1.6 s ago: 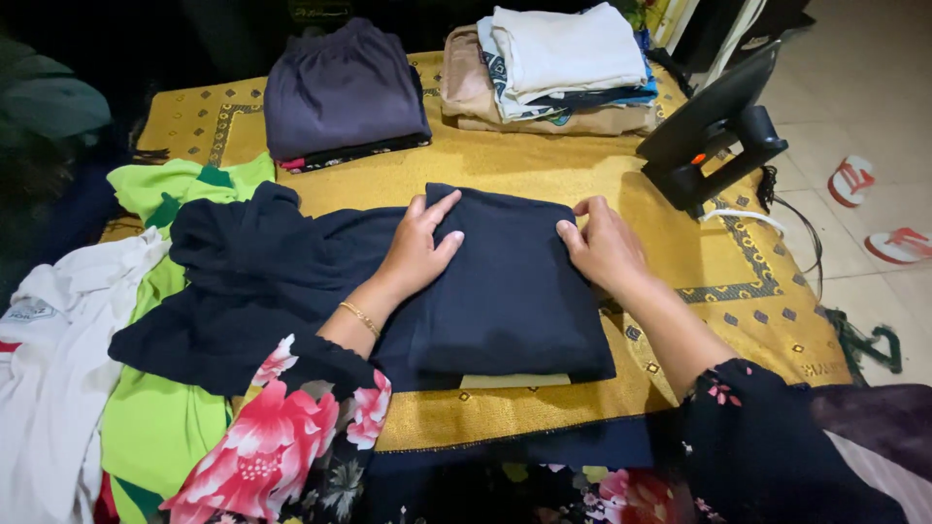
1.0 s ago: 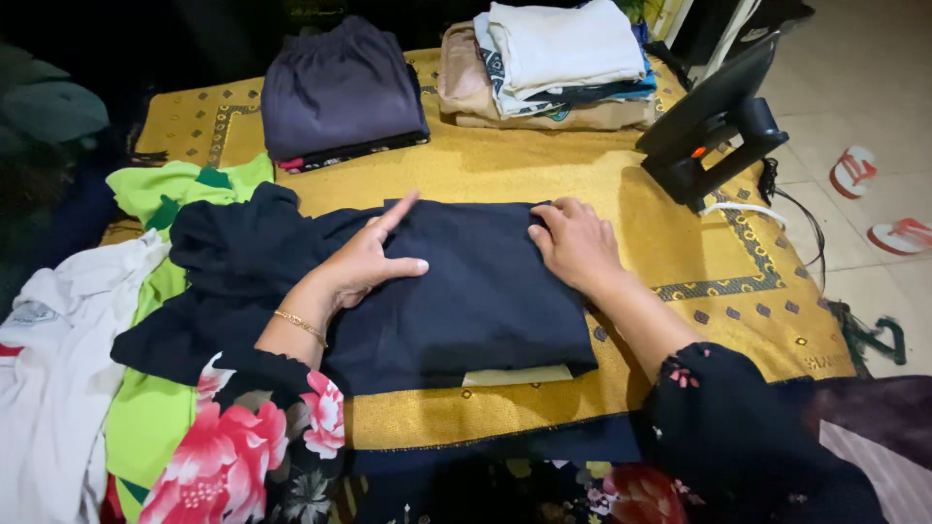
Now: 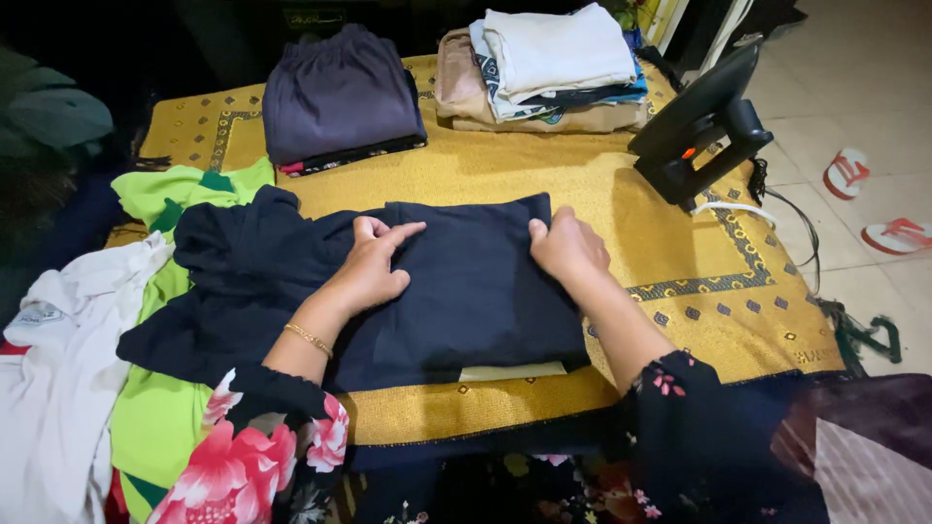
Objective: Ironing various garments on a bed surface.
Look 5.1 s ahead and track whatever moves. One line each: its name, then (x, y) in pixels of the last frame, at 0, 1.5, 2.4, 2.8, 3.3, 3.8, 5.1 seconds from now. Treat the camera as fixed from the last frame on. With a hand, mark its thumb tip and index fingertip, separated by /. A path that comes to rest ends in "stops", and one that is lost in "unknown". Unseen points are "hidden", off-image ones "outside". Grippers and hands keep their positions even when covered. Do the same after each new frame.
dark navy garment: (390, 294) (438, 267) stops
black clothes iron: (700, 128) (700, 128) (716, 114) (685, 88) (604, 213) (606, 210) (537, 201)
left hand: (399, 275)/(419, 226) (479, 332)/(486, 217) (471, 300)/(450, 193) (472, 311)/(459, 207) (467, 316)/(451, 207) (468, 316)/(449, 208) (464, 311)/(429, 189)
right hand: (533, 223)/(561, 225) (566, 280)/(588, 217) (728, 146)/(763, 144) (710, 86)/(731, 82) (559, 166)/(603, 150) (570, 181)/(620, 161) (492, 178)/(529, 151)

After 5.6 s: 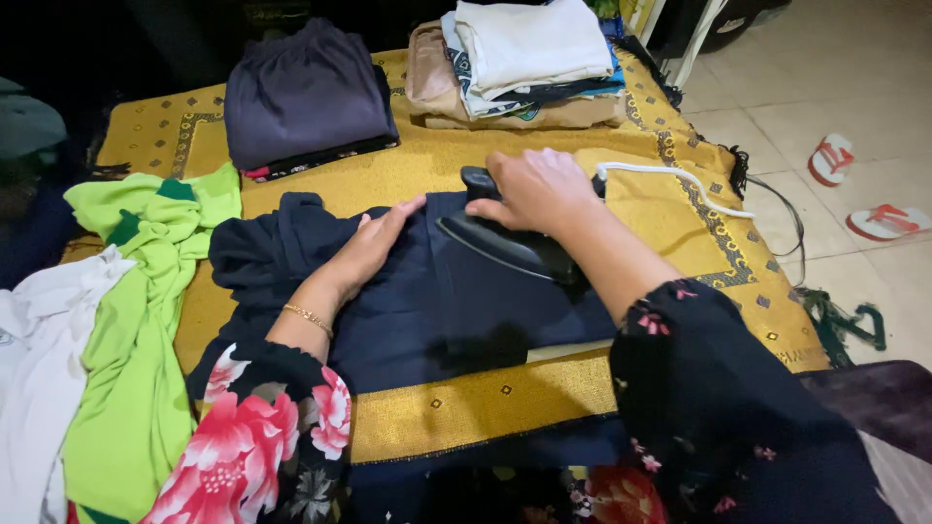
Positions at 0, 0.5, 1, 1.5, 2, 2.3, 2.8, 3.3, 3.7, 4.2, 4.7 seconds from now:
black clothes iron: (518, 230) (579, 258) (531, 266) (530, 288) (528, 303) (518, 302) (518, 308) (543, 322) (573, 276) (601, 260) (608, 235)
left hand: (404, 217)/(422, 203) (430, 236)/(441, 226) (416, 226)/(429, 227) (416, 229)/(428, 226) (419, 230)/(429, 227) (419, 229)/(429, 226) (419, 230)/(429, 226) (421, 232)/(431, 227) (433, 247)/(432, 228) (486, 321)/(462, 223) (486, 323)/(454, 218)
right hand: (468, 214)/(507, 181) (535, 244)/(579, 211) (486, 254)/(525, 217) (487, 284)/(529, 243) (489, 310)/(527, 262) (475, 303)/(517, 259) (475, 313)/(516, 270) (500, 329)/(538, 278) (524, 248)/(573, 227) (556, 217)/(609, 200) (573, 191)/(621, 174)

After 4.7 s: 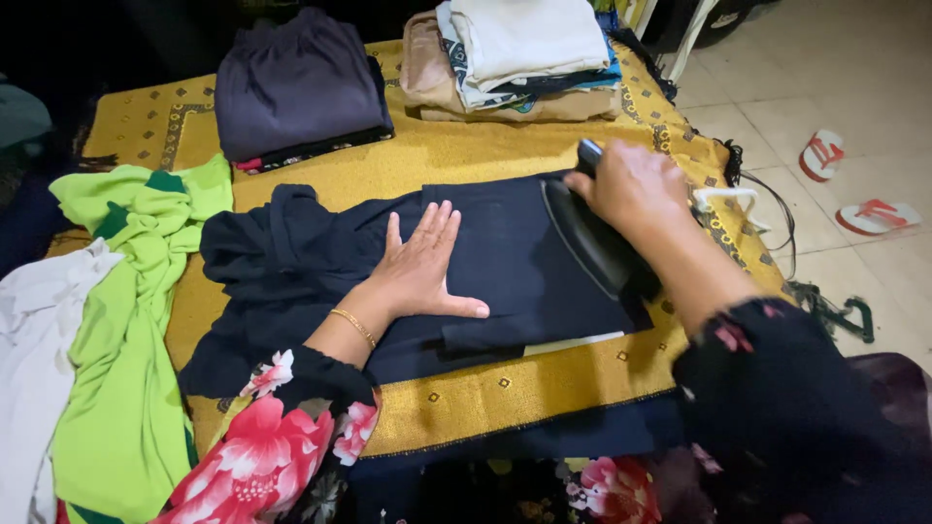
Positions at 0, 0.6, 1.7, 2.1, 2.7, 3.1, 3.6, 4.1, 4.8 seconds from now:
black clothes iron: (604, 229) (613, 222) (555, 207) (582, 243) (545, 218) (514, 218) (515, 259) (527, 292) (555, 306)
left hand: (482, 317)/(449, 210) (483, 316)/(451, 212) (486, 322)/(443, 214) (488, 320)/(441, 213) (485, 320)/(439, 215) (433, 284)/(390, 209) (398, 247)/(378, 209) (390, 245)/(377, 206) (416, 256)/(429, 221)
right hand: (570, 184)/(618, 167) (582, 176)/(630, 165) (508, 178)/(553, 152) (541, 203)/(590, 185) (500, 185)/(547, 165) (466, 193)/(510, 169) (470, 231)/(515, 202) (487, 295)/(532, 251) (517, 308)/(558, 262)

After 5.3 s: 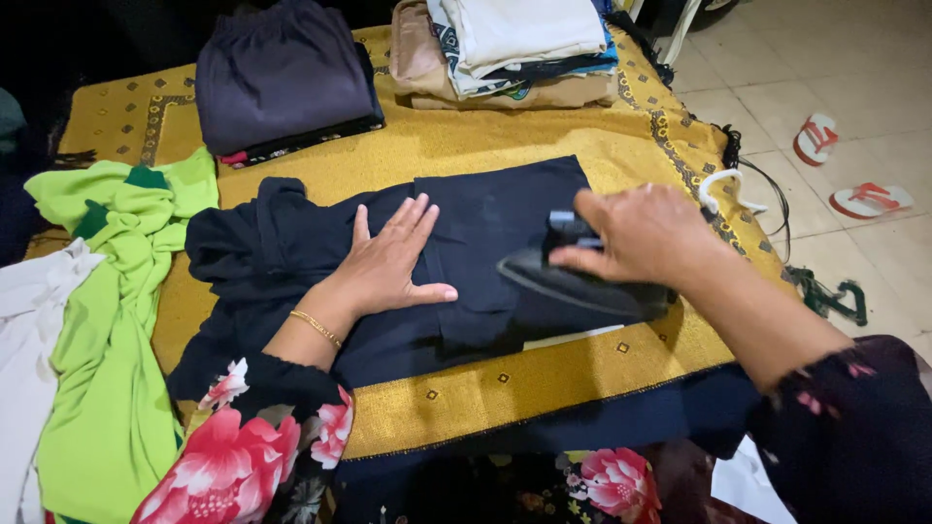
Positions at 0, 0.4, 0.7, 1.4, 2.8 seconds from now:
black clothes iron: (588, 271) (589, 276) (563, 236) (518, 234) (594, 194)
left hand: (450, 301)/(434, 212) (450, 306)/(426, 214) (445, 308)/(416, 211) (443, 313)/(395, 205) (437, 273)/(440, 236)
right hand: (554, 263)/(608, 224) (559, 275)/(608, 232) (520, 225)/(571, 192) (476, 222)/(519, 184) (561, 155)/(607, 137)

